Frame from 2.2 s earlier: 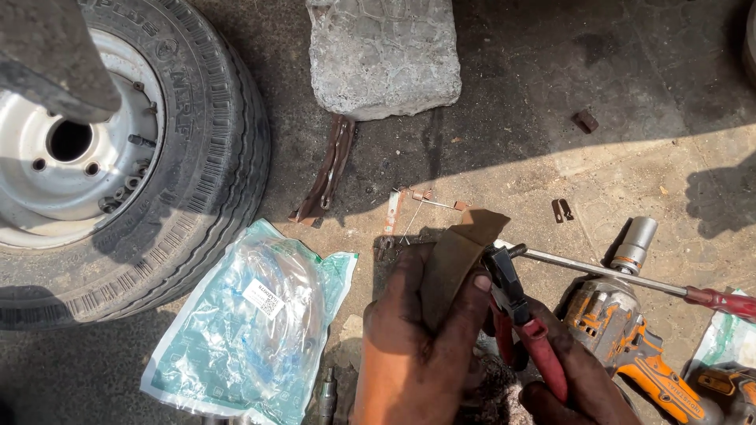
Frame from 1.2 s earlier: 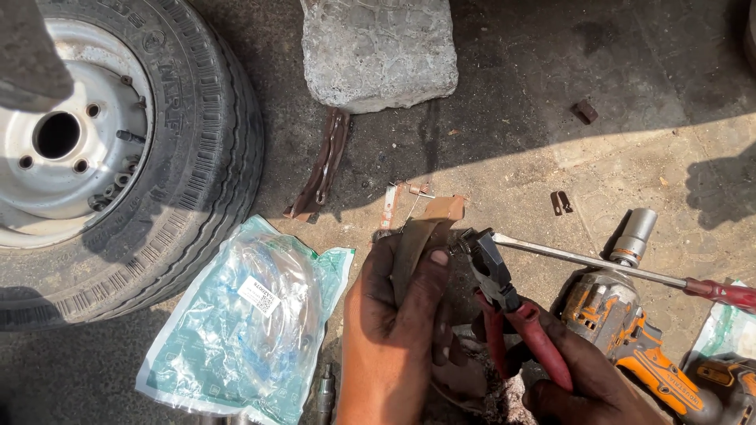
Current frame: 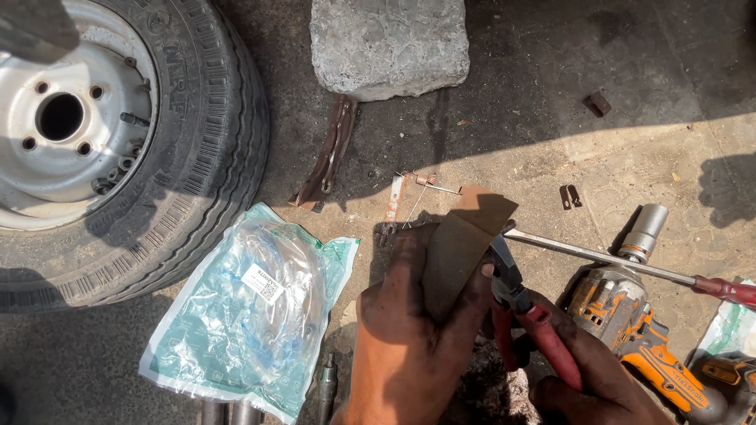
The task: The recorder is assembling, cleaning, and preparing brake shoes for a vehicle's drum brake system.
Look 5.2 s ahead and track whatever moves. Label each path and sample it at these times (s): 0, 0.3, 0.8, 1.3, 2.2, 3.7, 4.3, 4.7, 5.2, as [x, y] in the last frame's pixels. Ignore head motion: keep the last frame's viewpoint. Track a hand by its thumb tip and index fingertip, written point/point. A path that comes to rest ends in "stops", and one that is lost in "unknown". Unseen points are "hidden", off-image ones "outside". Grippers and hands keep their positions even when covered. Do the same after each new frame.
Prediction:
rusty curved brake shoe: [461, 254] [431, 257] [496, 286] [520, 298] [517, 298] [499, 263] [488, 261] [459, 258] [439, 238]
red-handled pliers: [523, 309] [514, 309] [453, 284] [453, 284] [453, 284] [453, 284] [453, 284] [479, 326] [512, 323]
small threaded metal pin: [506, 227] [484, 223] [554, 292] [562, 300] [574, 314] [554, 265] [535, 257] [511, 246] [484, 227]
left hand: [469, 262]/[439, 235] [452, 247]/[447, 238] [516, 299]/[520, 266] [539, 322]/[537, 297] [537, 319]/[536, 294] [520, 274]/[519, 271] [517, 272]/[513, 264] [476, 257]/[476, 252] [465, 251]/[455, 234]
right hand: [557, 387]/[529, 307] [550, 381]/[528, 302] [552, 315]/[541, 284] [582, 309]/[547, 296] [576, 331]/[557, 303] [561, 282]/[537, 284] [542, 300]/[521, 288] [473, 364]/[487, 304] [553, 412]/[542, 391]

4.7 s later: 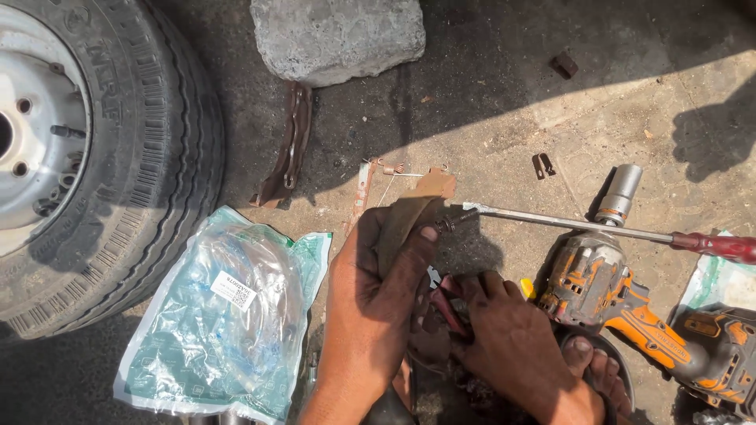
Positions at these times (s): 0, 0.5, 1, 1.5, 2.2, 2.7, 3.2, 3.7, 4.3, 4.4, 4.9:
rusty curved brake shoe: [410, 236] [387, 217] [411, 223] [410, 233] [414, 225] [420, 226] [404, 235] [414, 240] [433, 238] [419, 241] [434, 239]
red-handled pliers: [446, 301] [479, 294] [483, 282] [483, 285] [490, 288] [493, 289] [489, 286] [496, 291] [506, 297] [499, 289] [498, 297]
small threaded metal pin: [462, 217] [433, 201] [450, 208] [460, 212] [464, 211] [468, 209] [464, 207] [474, 215] stops
left hand: [426, 233]/[429, 227] [414, 228]/[405, 211] [434, 237]/[408, 213] [430, 233]/[427, 215] [443, 243]/[423, 214] [433, 248]/[418, 217] [417, 228]/[423, 221] [432, 241]/[430, 226] [454, 257]/[430, 223] [443, 247]/[439, 228] [449, 259]/[422, 224]
right hand: [448, 338]/[458, 277] [530, 375]/[518, 356] [518, 344]/[498, 305] [504, 360]/[500, 285] [520, 366]/[500, 295] [527, 374]/[496, 298] [526, 363]/[503, 275] [520, 357]/[498, 272] [531, 372]/[505, 292] [522, 357]/[502, 272] [528, 370]/[502, 281]

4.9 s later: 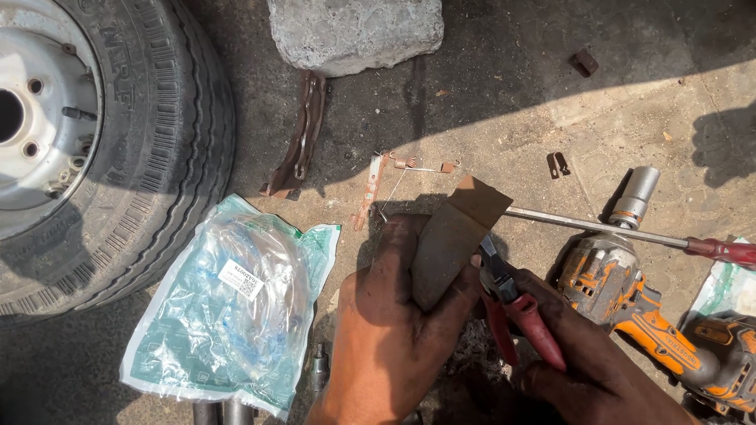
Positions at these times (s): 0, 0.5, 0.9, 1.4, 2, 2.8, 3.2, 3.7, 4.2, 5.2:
rusty curved brake shoe: [452, 242] [429, 235] [437, 238] [454, 243] [432, 238] [444, 243] [462, 248] [458, 251] [432, 243] [435, 280]
red-handled pliers: [513, 302] [506, 286] [514, 291] [515, 301] [509, 292] [518, 295] [526, 300] [527, 301] [516, 297] [513, 284]
left hand: [468, 263]/[440, 226] [447, 248]/[448, 221] [464, 260]/[452, 231] [468, 267]/[437, 228] [446, 250]/[433, 222] [461, 258]/[437, 227] [475, 280]/[442, 236] [474, 281]/[440, 236] [461, 262]/[446, 238] [433, 234]/[447, 237]
right hand: [538, 377]/[514, 286] [532, 362]/[513, 267] [533, 363]/[511, 266] [538, 381]/[517, 285] [542, 370]/[518, 276] [553, 376]/[529, 282] [556, 378]/[531, 284] [562, 383]/[529, 296] [536, 368]/[510, 272] [530, 345]/[504, 249]

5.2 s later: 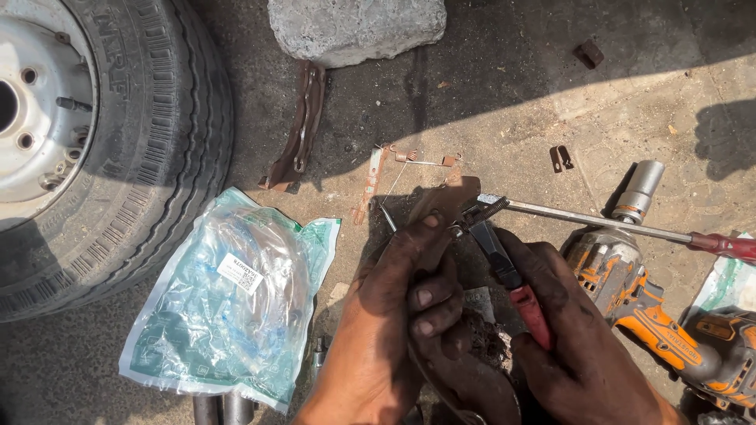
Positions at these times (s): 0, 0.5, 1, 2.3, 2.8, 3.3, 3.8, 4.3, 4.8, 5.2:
rusty curved brake shoe: [435, 277] [441, 231] [408, 229] [428, 276] [432, 232] [413, 252] [428, 230] [424, 251] [437, 234] [408, 270]
red-handled pliers: [512, 281] [507, 291] [499, 285] [498, 284] [502, 289] [496, 279] [500, 294] [494, 282] [506, 302] [487, 291]
small threaded metal pin: [489, 210] [475, 209] [463, 208] [481, 217] [479, 211] [466, 207] [475, 209] [483, 212] [464, 210] [449, 208]
left hand: [434, 231]/[447, 234] [454, 246]/[430, 215] [426, 230]/[425, 216] [422, 228]/[443, 225] [449, 246]/[423, 214] [418, 220]/[427, 237] [442, 244]/[414, 209] [429, 224]/[448, 206] [454, 251]/[430, 219] [398, 216]/[404, 237]
right hand: [528, 342]/[503, 246] [541, 365]/[510, 274] [535, 363]/[506, 271] [518, 347]/[502, 250] [543, 374]/[509, 274] [524, 349]/[497, 250] [543, 379]/[505, 283] [520, 351]/[503, 257] [538, 385]/[502, 289] [523, 361]/[500, 272]

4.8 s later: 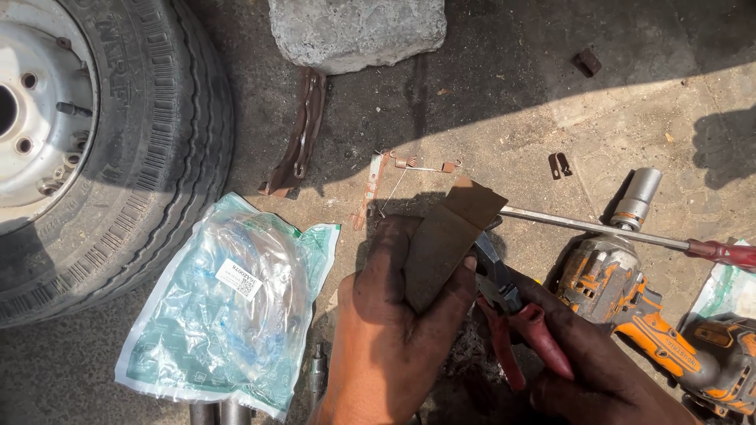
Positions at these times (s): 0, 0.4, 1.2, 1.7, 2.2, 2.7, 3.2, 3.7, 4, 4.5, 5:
rusty curved brake shoe: [446, 246] [415, 281] [407, 240] [396, 271] [479, 275] [472, 277] [478, 264] [462, 277] [473, 279] [473, 283] [429, 277]
red-handled pliers: [516, 312] [496, 300] [477, 299] [472, 306] [486, 329] stops
small threaded metal pin: [472, 215] [457, 213] hidden hidden [519, 290] hidden hidden hidden hidden hidden hidden
left hand: [465, 264]/[439, 229] [406, 226]/[412, 246] [426, 251]/[425, 227] [362, 217]/[409, 226] [455, 245]/[477, 262] [444, 238]/[467, 257] [445, 251]/[453, 269] [438, 252]/[458, 267] [461, 261]/[489, 266] [450, 259]/[484, 274] [402, 245]/[428, 259]
right hand: [549, 397]/[512, 296] [534, 371]/[510, 280] [499, 347]/[485, 284] [489, 341]/[473, 280] [538, 306]/[528, 289] [514, 335]/[510, 316] [519, 313]/[514, 304] [495, 310]/[492, 286] [482, 308]/[482, 289] [483, 298]/[490, 285] [499, 277]/[496, 276]

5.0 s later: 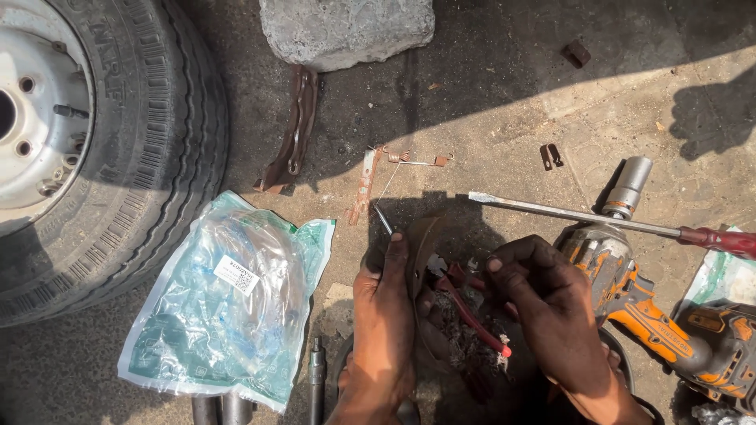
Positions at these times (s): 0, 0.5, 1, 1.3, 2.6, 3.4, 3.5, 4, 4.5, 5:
rusty curved brake shoe: [423, 272] [329, 219] [228, 127] [200, 23] [259, 65] stops
green and clear plastic parts bag: [228, 301] [228, 301] [228, 301] [228, 301] [228, 301] [249, 279] [249, 274] [331, 246] [353, 265] [382, 197]
small red-handled screwdriver: [385, 222] [385, 222] [385, 222] [385, 222] [385, 222] [414, 228] [397, 222] [471, 247] [491, 236] [496, 242]
left hand: [394, 239]/[421, 253] [347, 225]/[328, 225] [257, 143]/[220, 107] [212, 55]/[173, 10] unknown
right hand: [491, 270]/[488, 269] [459, 214]/[459, 181] [450, 307]/[440, 291] [445, 302]/[435, 286] [719, 221]/[731, 200] [416, 281]/[417, 257] [412, 275]/[416, 255] [444, 261]/[449, 248] [409, 235]/[407, 220] [434, 182]/[430, 185]

